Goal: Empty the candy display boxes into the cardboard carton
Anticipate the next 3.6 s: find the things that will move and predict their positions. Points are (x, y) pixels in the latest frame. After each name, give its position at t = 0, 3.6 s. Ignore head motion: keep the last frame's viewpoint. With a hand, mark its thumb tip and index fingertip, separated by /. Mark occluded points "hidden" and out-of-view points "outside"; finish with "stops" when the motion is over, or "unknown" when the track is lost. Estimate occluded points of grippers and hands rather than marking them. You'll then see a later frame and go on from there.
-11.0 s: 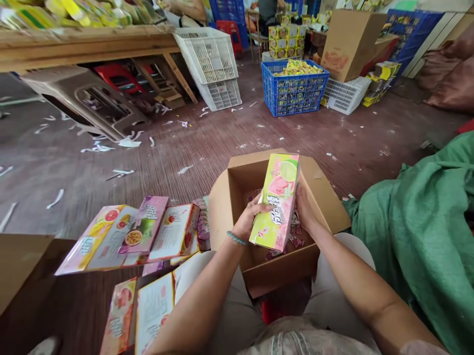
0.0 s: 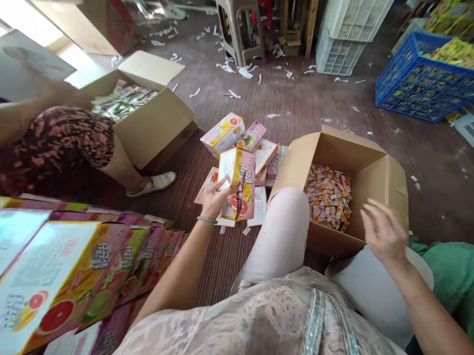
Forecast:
pink and yellow grapefruit candy box: (236, 183) (395, 176)
left hand: (235, 186)/(229, 178) (379, 166)/(379, 166)
right hand: (364, 215)/(364, 200) outside

